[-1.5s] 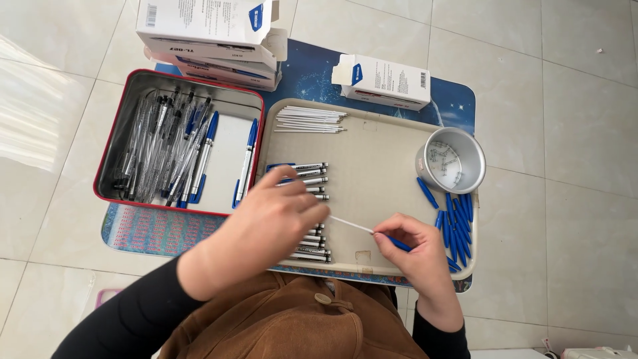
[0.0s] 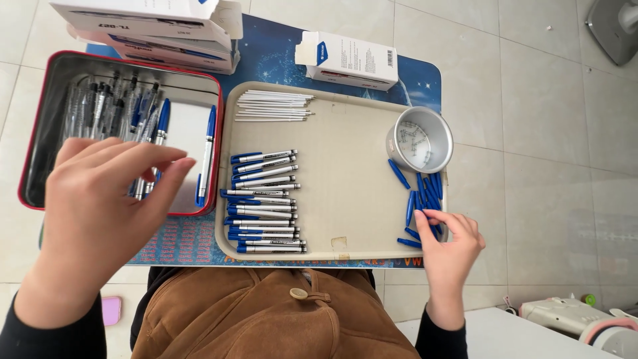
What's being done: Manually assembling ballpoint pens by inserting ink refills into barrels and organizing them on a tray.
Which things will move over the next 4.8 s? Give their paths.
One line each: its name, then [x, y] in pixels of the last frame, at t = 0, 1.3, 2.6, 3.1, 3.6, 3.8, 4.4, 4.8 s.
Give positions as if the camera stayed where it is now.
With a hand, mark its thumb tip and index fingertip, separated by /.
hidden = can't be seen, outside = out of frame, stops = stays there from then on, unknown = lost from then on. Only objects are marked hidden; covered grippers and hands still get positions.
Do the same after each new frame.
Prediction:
blue-capped silver pen barrel: [158, 143] [282, 157] [314, 217] [313, 217] [311, 217] [310, 219] [309, 219] [305, 227]
left hand: [186, 157]/[177, 171] [238, 196]/[242, 194] [308, 222]/[292, 218] [308, 223]/[292, 217] [307, 223]/[289, 217] [305, 222]/[289, 217] [302, 220]/[277, 223] [304, 230]/[285, 224]
right hand: [417, 214]/[422, 215] [408, 197]/[395, 160] [343, 227]/[337, 208] [344, 221]/[338, 213] [339, 225]/[337, 204] [342, 218]/[333, 215] [334, 225]/[330, 217] [328, 229]/[324, 226]

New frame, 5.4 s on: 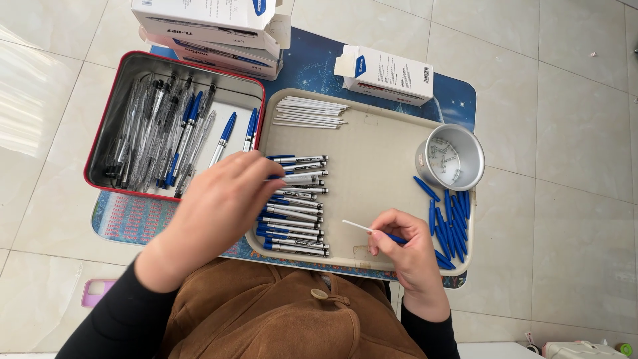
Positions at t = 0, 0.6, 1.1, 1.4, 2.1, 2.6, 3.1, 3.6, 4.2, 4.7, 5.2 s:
blue-capped silver pen barrel: [291, 179] [303, 184] [295, 179] [295, 179] [295, 179] [295, 179] [295, 179] hidden hidden hidden hidden
white ink refill: [357, 225] [357, 225] [351, 229] [341, 191] [322, 118] [320, 128] [308, 128] stops
blue pen grip: [395, 238] [395, 238] [377, 237] [411, 231] [469, 164] [457, 220] hidden hidden hidden hidden hidden
blue-capped silver pen barrel: [217, 155] [217, 155] [217, 155] [217, 155] [217, 155] [217, 155] [217, 155] [208, 138] [368, 225] [364, 238] [353, 222]
left hand: [283, 184]/[276, 181] [275, 178]/[283, 180] [330, 224]/[332, 229] [293, 172]/[298, 182] [281, 119]/[287, 126] [294, 121]/[287, 127] [245, 143]/[224, 140] [208, 156]/[199, 162] [361, 226]/[353, 231] [368, 244]/[356, 250] [352, 227]/[323, 228]
right hand: [370, 233]/[370, 238] [371, 234]/[370, 232] [352, 232]/[352, 229] [388, 221]/[387, 218] [456, 160]/[456, 157] [443, 217]/[455, 214] [445, 210]/[457, 209] [419, 213]/[420, 212] [452, 188]/[425, 204] [445, 211]/[416, 231] [367, 230]/[365, 222]

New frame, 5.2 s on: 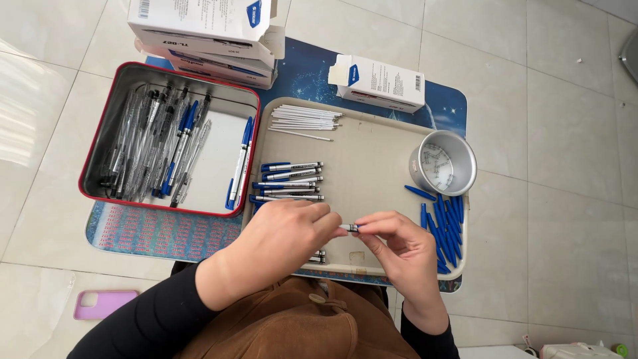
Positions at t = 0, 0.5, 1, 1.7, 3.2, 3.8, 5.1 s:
blue-capped silver pen barrel: [346, 228] [342, 229] [328, 226] [333, 221] [289, 216] hidden hidden
white ink refill: hidden hidden hidden hidden [371, 217] [344, 239] [319, 126]
blue pen grip: hidden hidden hidden [378, 228] hidden [377, 248] [482, 217]
left hand: [346, 233]/[317, 235] [340, 230]/[315, 228] [322, 213]/[310, 213] [315, 211]/[309, 215] [273, 227]/[282, 229] [329, 232]/[320, 236] [306, 143]/[277, 142]
right hand: [360, 235]/[358, 228] [354, 238]/[347, 225] [358, 232]/[357, 224] [361, 234]/[365, 223] [382, 230]/[376, 228] [351, 242]/[349, 247] [464, 211]/[473, 211]

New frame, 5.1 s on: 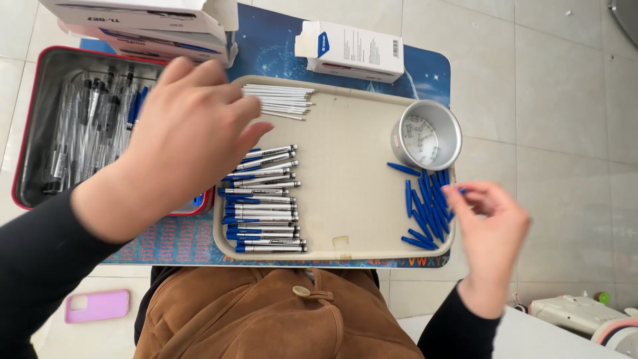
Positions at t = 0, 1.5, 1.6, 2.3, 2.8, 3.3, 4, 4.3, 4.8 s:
blue pen grip: [463, 191] [443, 196] [437, 195] hidden hidden hidden hidden hidden hidden
blue-capped silver pen barrel: hidden hidden hidden hidden hidden hidden [145, 139] [93, 108] [347, 227]
left hand: [267, 127]/[233, 129] [189, 163]/[169, 164] [190, 163]/[172, 162] [131, 146]/[132, 138] [124, 142]/[138, 148] [128, 151]/[142, 156] [127, 158]/[137, 162] [119, 112]/[104, 136] [351, 235]/[325, 233]
right hand: [444, 187]/[454, 185] [439, 187]/[443, 184] [432, 187]/[436, 186] [462, 184]/[465, 184] [402, 186]/[402, 185] [396, 190]/[394, 193] [388, 194]/[386, 196] [386, 193]/[381, 195] [432, 181]/[409, 223]

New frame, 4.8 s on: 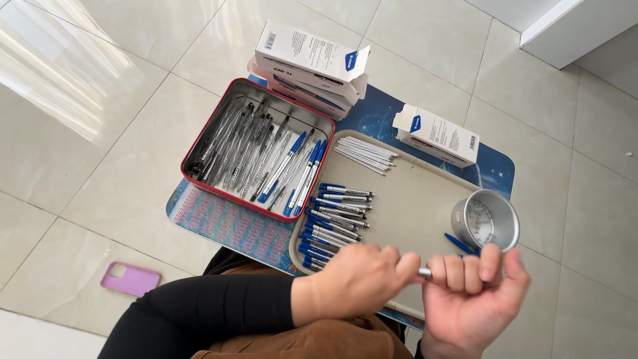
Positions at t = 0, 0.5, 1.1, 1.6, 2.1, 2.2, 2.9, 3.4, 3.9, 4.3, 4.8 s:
blue-capped silver pen barrel: [423, 271] [419, 282] [379, 262] [383, 249] [380, 246] [381, 247] [382, 239] [356, 217] [353, 220] hidden hidden
white ink refill: hidden hidden hidden hidden hidden hidden [404, 255] [428, 255] [400, 257] [397, 256] [372, 177]
blue pen grip: hidden hidden hidden hidden hidden hidden [424, 267] [463, 284] [436, 279] [430, 278] [516, 244]
left hand: [421, 281]/[395, 272] [415, 290]/[388, 293] [384, 258]/[366, 249] [373, 250]/[368, 236] [370, 248]/[361, 234] [371, 246]/[361, 234] [365, 233]/[338, 237] [346, 212]/[334, 214] [348, 237]/[344, 228] [370, 236]/[367, 241] [346, 164]/[348, 166]
right hand: [512, 253]/[483, 284] [515, 283]/[469, 288] [390, 272]/[392, 263] [403, 270]/[408, 259] [406, 268]/[409, 258] [406, 268]/[409, 258] [409, 266]/[411, 254] [438, 268]/[436, 267] [413, 269]/[412, 270] [408, 268]/[407, 269] [499, 234]/[500, 231]

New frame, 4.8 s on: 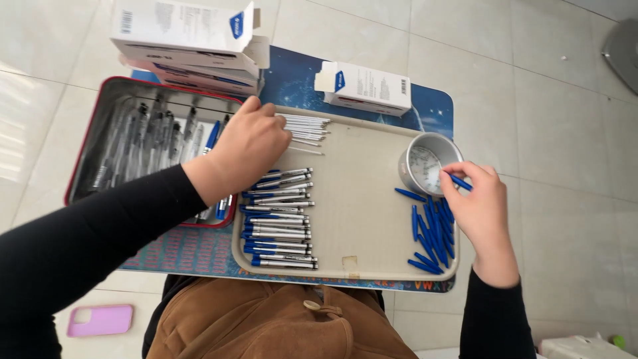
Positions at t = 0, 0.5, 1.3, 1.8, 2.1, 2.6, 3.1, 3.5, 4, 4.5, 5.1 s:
white ink refill: [303, 151] [295, 137] hidden hidden hidden hidden hidden hidden hidden hidden hidden
blue pen grip: [460, 182] [479, 213] hidden hidden hidden hidden hidden hidden hidden hidden hidden
blue-capped silver pen barrel: [204, 153] [206, 156] [207, 160] [268, 171] [356, 228] [342, 229] [325, 231] [324, 233] [319, 228] [283, 201] hidden
blue pen grip: hidden hidden hidden hidden hidden hidden hidden hidden [357, 231] [376, 238] [366, 241]
left hand: [273, 143]/[275, 145] [272, 147]/[247, 142] [195, 173]/[187, 180] [240, 202]/[238, 207] [338, 237]/[332, 240] [336, 239]/[318, 235] [321, 238]/[294, 238] [321, 240]/[292, 239] [315, 234]/[302, 225] [279, 206]/[270, 206] [322, 236]/[323, 223]
right hand: [442, 175]/[443, 172] [460, 199]/[461, 197] [447, 217]/[448, 219] [408, 206]/[399, 178] [432, 179]/[407, 208] [374, 209]/[355, 205] [345, 240]/[338, 224] [338, 240]/[333, 227] [342, 238]/[339, 227] [352, 233]/[347, 233] [343, 237]/[339, 237]

